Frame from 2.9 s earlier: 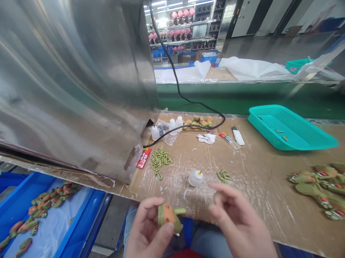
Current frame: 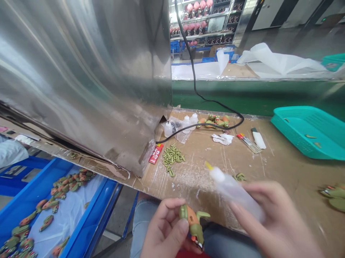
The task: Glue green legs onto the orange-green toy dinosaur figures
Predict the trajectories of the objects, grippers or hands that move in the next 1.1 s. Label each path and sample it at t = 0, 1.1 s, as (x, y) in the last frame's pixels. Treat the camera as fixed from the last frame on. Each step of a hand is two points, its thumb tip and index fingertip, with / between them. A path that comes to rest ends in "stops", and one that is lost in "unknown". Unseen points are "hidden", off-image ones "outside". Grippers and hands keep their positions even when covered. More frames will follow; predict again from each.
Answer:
orange-green toy dinosaur: (192, 224) (170, 210)
clear glue bottle with yellow tip: (236, 193) (216, 154)
small green dinosaur leg: (204, 214) (178, 200)
left hand: (186, 219)/(185, 203) (165, 202)/(164, 196)
right hand: (229, 197)/(238, 190) (186, 180)/(185, 182)

